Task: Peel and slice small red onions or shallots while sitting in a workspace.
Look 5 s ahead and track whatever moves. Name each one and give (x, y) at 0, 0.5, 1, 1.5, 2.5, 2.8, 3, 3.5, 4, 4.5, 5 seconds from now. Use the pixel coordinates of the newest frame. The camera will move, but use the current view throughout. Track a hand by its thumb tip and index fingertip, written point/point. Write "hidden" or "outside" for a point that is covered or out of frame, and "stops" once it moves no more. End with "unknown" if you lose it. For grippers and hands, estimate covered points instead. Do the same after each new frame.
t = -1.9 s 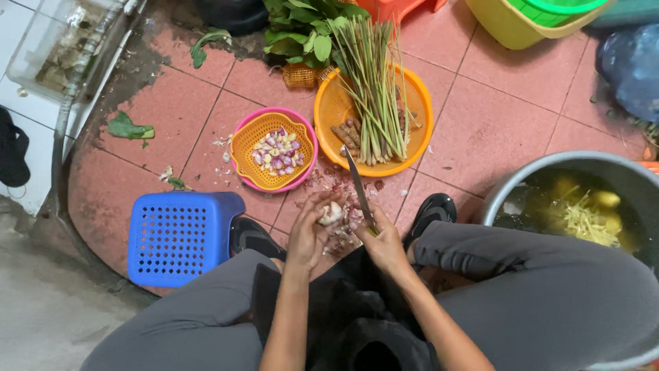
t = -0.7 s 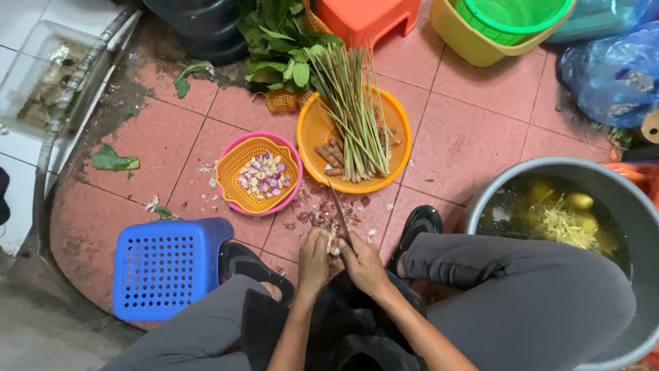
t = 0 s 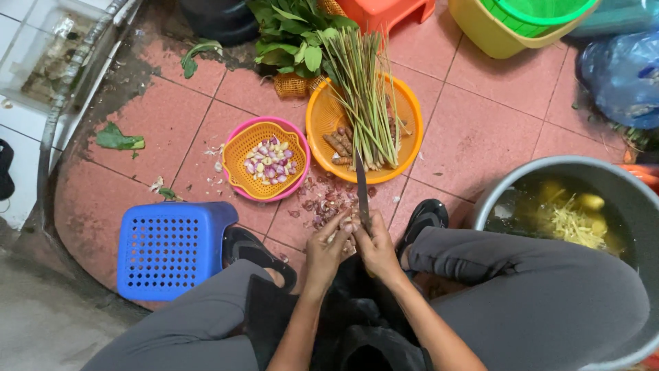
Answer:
knife with yellow handle: (364, 201) (376, 208) (358, 208) (329, 213) (325, 219) (325, 218) (331, 213) (359, 209) (363, 208) (321, 225) (353, 215)
garlic bulb: (340, 232) (336, 249) (331, 231) (324, 238) (315, 232) (314, 234) (318, 236) (329, 233) (310, 226) (312, 239) (314, 234)
left hand: (351, 229)/(348, 210) (341, 228)/(344, 221) (348, 234)/(342, 220) (344, 238)/(342, 232) (328, 230)/(325, 218) (330, 231)/(327, 220) (338, 232)/(336, 222) (343, 222)/(343, 207) (310, 220)/(312, 214) (337, 237)/(329, 237) (338, 230)/(335, 217)
right hand: (350, 224)/(352, 219) (359, 227)/(350, 218) (373, 225)/(356, 210) (350, 237)/(345, 223) (348, 241)/(339, 221) (343, 244)/(339, 227) (351, 234)/(344, 225) (371, 217)/(362, 216) (376, 218)/(363, 214) (341, 248)/(340, 222) (368, 224)/(352, 221)

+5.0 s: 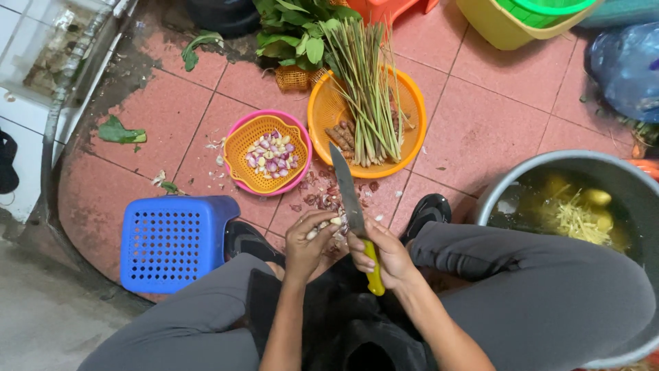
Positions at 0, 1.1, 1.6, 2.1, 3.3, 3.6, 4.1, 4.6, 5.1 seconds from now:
knife with yellow handle: (354, 212) (371, 204) (355, 203) (373, 202) (382, 205) (391, 205) (341, 200) (333, 216) (355, 213)
garlic bulb: (315, 231) (297, 209) (330, 227) (328, 229) (327, 230) (329, 231) (328, 232) stops
left hand: (340, 227)/(337, 214) (311, 205)/(300, 186) (351, 226)/(352, 214) (344, 227)/(344, 219) (349, 224)/(346, 218) (349, 223)/(345, 218) (348, 224)/(345, 220) (339, 228)/(339, 224) (348, 226)/(347, 222)
right hand: (369, 221)/(354, 218) (361, 223)/(361, 228) (351, 227)/(350, 210) (350, 230)/(355, 223) (354, 228)/(358, 219) (368, 224)/(364, 220) (365, 226)/(353, 213) (352, 239)/(346, 223) (369, 224)/(359, 222)

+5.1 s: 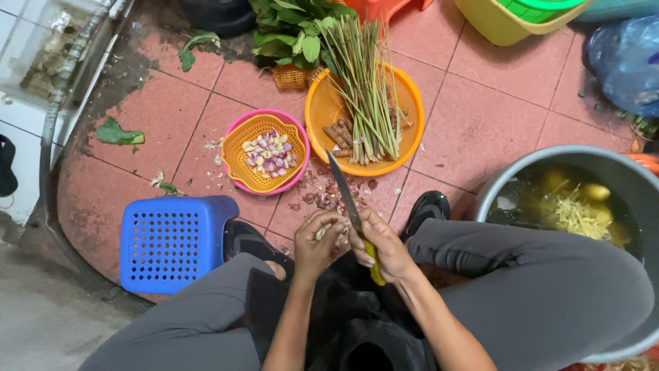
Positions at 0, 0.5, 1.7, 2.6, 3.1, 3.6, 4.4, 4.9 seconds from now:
knife with yellow handle: (352, 211) (361, 206) (330, 211) (362, 207) (349, 208) (360, 204) (329, 216) (333, 214)
garlic bulb: (321, 233) (327, 230) (328, 237) (272, 208) (311, 215) (326, 223) (321, 225) (318, 224)
left hand: (345, 224)/(344, 220) (352, 219)/(343, 210) (328, 213)/(331, 218) (258, 183)/(264, 171) (330, 207)/(322, 195) (345, 215)/(343, 201) (346, 227)/(336, 209) (342, 223)/(337, 213)
right hand: (366, 222)/(356, 220) (374, 213)/(360, 216) (346, 231)/(336, 211) (374, 213)/(362, 205) (364, 218)/(351, 206) (373, 218)/(358, 200) (346, 235)/(345, 208) (354, 233)/(347, 215)

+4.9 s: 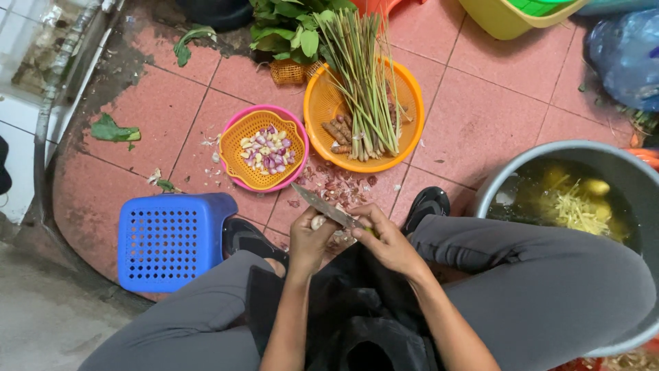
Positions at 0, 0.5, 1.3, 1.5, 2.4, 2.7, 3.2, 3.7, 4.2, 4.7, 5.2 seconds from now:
knife with yellow handle: (332, 211) (338, 208) (344, 195) (336, 197) (356, 208) (360, 205) (356, 207) (331, 207) (343, 206) (348, 206) (353, 204)
garlic bulb: (317, 222) (315, 223) (316, 219) (317, 220) (318, 223) (320, 222) (333, 228) (318, 226) (319, 225) (325, 223) (312, 220)
left hand: (342, 221)/(336, 210) (337, 220)/(335, 210) (338, 214)/(332, 204) (336, 212)/(328, 204) (338, 217)/(332, 211) (337, 209)/(337, 203) (331, 213)/(334, 204) (341, 219)/(342, 212) (340, 217)/(338, 208) (350, 223)/(345, 207) (329, 211)/(328, 195)
right hand: (353, 231)/(346, 212) (358, 225)/(352, 218) (362, 216)/(364, 207) (354, 221)/(351, 203) (369, 211)/(359, 206) (375, 210)/(358, 201) (372, 216)/(352, 211) (354, 230)/(347, 202) (359, 223)/(346, 203) (363, 218)/(351, 205) (367, 218)/(356, 202)

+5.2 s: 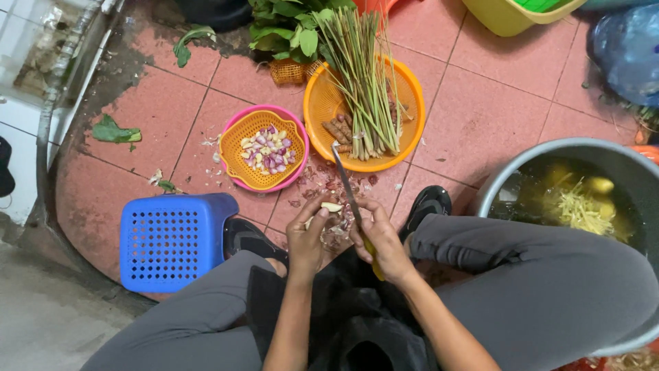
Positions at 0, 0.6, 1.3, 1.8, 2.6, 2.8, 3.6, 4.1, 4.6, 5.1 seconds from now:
knife with yellow handle: (353, 204) (347, 200) (382, 204) (375, 197) (340, 208) (336, 208) (384, 193) (339, 195) (334, 199) (330, 196)
garlic bulb: (312, 221) (316, 219) (293, 199) (356, 212) (340, 222) (337, 224) (331, 220) (328, 222) (329, 224) (333, 226)
left hand: (329, 211)/(328, 195) (336, 214)/(327, 197) (268, 184)/(290, 169) (347, 206)/(345, 206) (339, 204)/(347, 211) (336, 214)/(346, 211) (358, 215)/(349, 205) (346, 212)/(343, 202) (340, 213)/(340, 212) (335, 214)/(341, 212)
right hand: (367, 218)/(356, 202) (362, 220)/(349, 205) (366, 214)/(360, 227) (350, 219)/(359, 201) (345, 227)/(344, 217) (346, 226)/(342, 217) (363, 209)/(363, 204) (357, 219)/(349, 198) (347, 223)/(342, 199) (342, 223)/(341, 208)

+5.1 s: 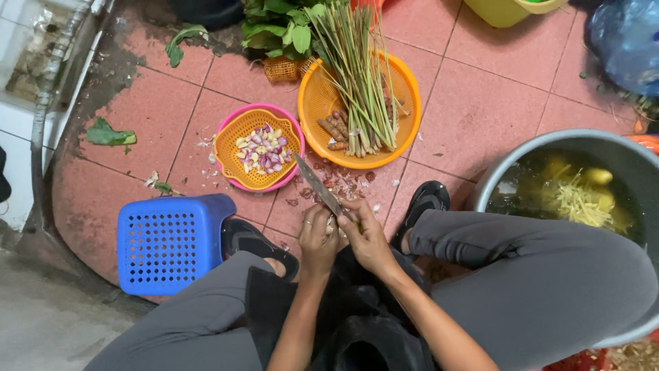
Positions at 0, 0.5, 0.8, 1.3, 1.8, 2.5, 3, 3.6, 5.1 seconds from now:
knife with yellow handle: (325, 195) (319, 196) (360, 193) (325, 198) (348, 203) (356, 198) (322, 215) (354, 205) (323, 212)
garlic bulb: (329, 225) (324, 228) (312, 224) (318, 226) (315, 225) (306, 217) (309, 230) stops
left hand: (331, 212)/(336, 210) (328, 215)/(331, 211) (330, 219)/(329, 206) (334, 215)/(337, 213) (336, 215)/(337, 205) (320, 204)/(316, 192) (336, 222)/(332, 223) (341, 220)/(342, 214) (340, 223)/(336, 211)
right hand: (339, 221)/(337, 206) (334, 223)/(334, 208) (367, 198)/(360, 189) (343, 223)/(337, 202) (360, 210)/(350, 207) (367, 209)/(358, 203) (348, 230)/(344, 206) (368, 211)/(360, 211) (346, 237)/(339, 212)

